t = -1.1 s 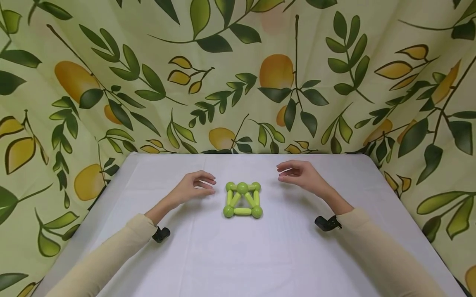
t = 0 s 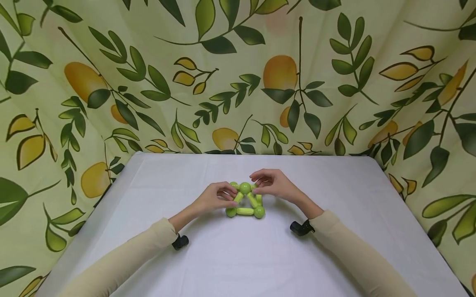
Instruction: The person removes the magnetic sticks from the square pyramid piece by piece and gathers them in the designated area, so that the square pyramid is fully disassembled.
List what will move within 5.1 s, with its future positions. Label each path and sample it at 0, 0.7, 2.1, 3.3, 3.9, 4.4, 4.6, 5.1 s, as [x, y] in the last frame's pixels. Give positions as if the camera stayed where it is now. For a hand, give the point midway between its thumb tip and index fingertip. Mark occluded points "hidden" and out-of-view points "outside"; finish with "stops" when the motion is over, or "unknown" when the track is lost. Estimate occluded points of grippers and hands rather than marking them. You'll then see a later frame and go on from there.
green magnetic ball: [245, 188] [245, 188] [245, 186] [247, 183] [247, 182] [247, 182] stops
right hand: [255, 186] [247, 190] [246, 190] [247, 187] [246, 187] [246, 187] [247, 184] [246, 182]

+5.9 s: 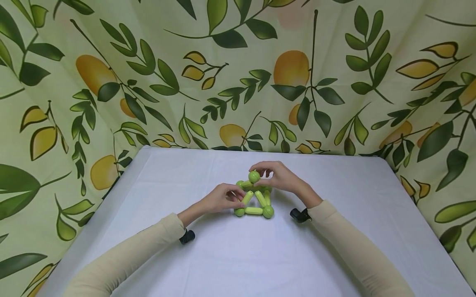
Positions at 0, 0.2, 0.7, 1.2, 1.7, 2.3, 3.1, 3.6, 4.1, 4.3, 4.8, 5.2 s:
green magnetic ball: [254, 177] [254, 175] [256, 174] [257, 170] [257, 166] [287, 162] [292, 168] stops
right hand: [255, 179] [254, 178] [256, 177] [258, 173] [258, 170] [288, 164] [294, 169] [296, 162] [280, 170] [274, 175] [269, 183] [265, 182]

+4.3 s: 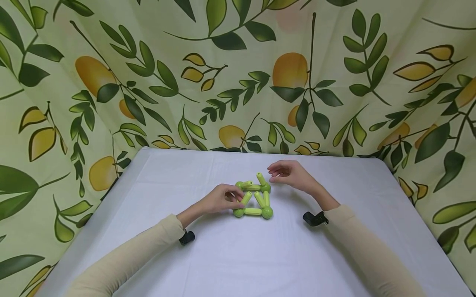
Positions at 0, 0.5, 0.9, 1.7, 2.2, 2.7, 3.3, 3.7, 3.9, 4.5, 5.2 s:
light green magnetic stick: [261, 179] [261, 179] [261, 179] [261, 180] [262, 179] [263, 178] [274, 170] [294, 165] [301, 165] [319, 172] [333, 177]
right hand: [273, 176] [268, 184] [264, 183] [263, 186] [263, 186] [264, 183] [276, 175] [297, 170] [305, 170] [327, 175] [342, 180]

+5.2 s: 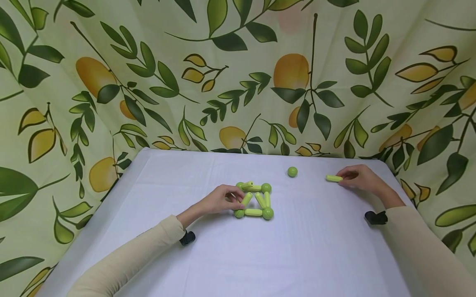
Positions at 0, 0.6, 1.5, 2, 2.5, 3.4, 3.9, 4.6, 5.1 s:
light green magnetic stick: [260, 200] [260, 200] [260, 200] [260, 200] [260, 200] [260, 200] [261, 200] [261, 200] [270, 193]
right hand: [343, 181] [343, 182] [320, 170] [299, 182] [285, 191] [268, 204] [264, 207] [264, 206] [273, 199]

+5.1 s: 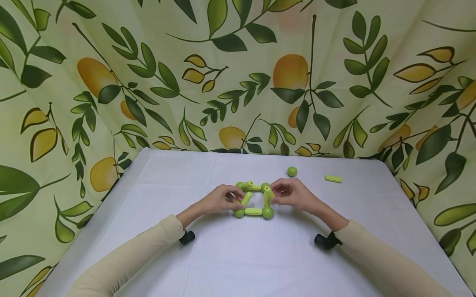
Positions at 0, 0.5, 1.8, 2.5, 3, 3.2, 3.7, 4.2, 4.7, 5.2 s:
light green magnetic stick: [270, 193] [289, 190] [336, 188] stops
right hand: [273, 198] [293, 194] [343, 192] [346, 190] [344, 190] [344, 190] [344, 184] [326, 178] [302, 179] [278, 183]

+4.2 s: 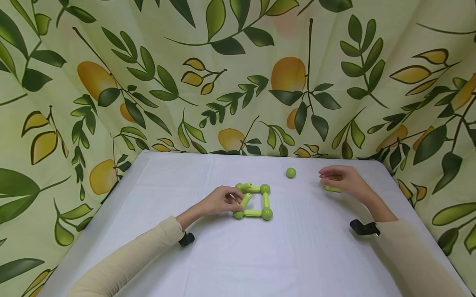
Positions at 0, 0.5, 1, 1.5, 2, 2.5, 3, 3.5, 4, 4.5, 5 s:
light green magnetic stick: [245, 200] [246, 200] [246, 200] [246, 200] [245, 200] [246, 201] [245, 202] [245, 203] [257, 197] [281, 195] [295, 196]
right hand: [324, 179] [301, 180] [277, 184] [259, 198] [251, 203] [248, 203] [248, 204] [248, 205] [260, 198] [284, 197] [298, 197]

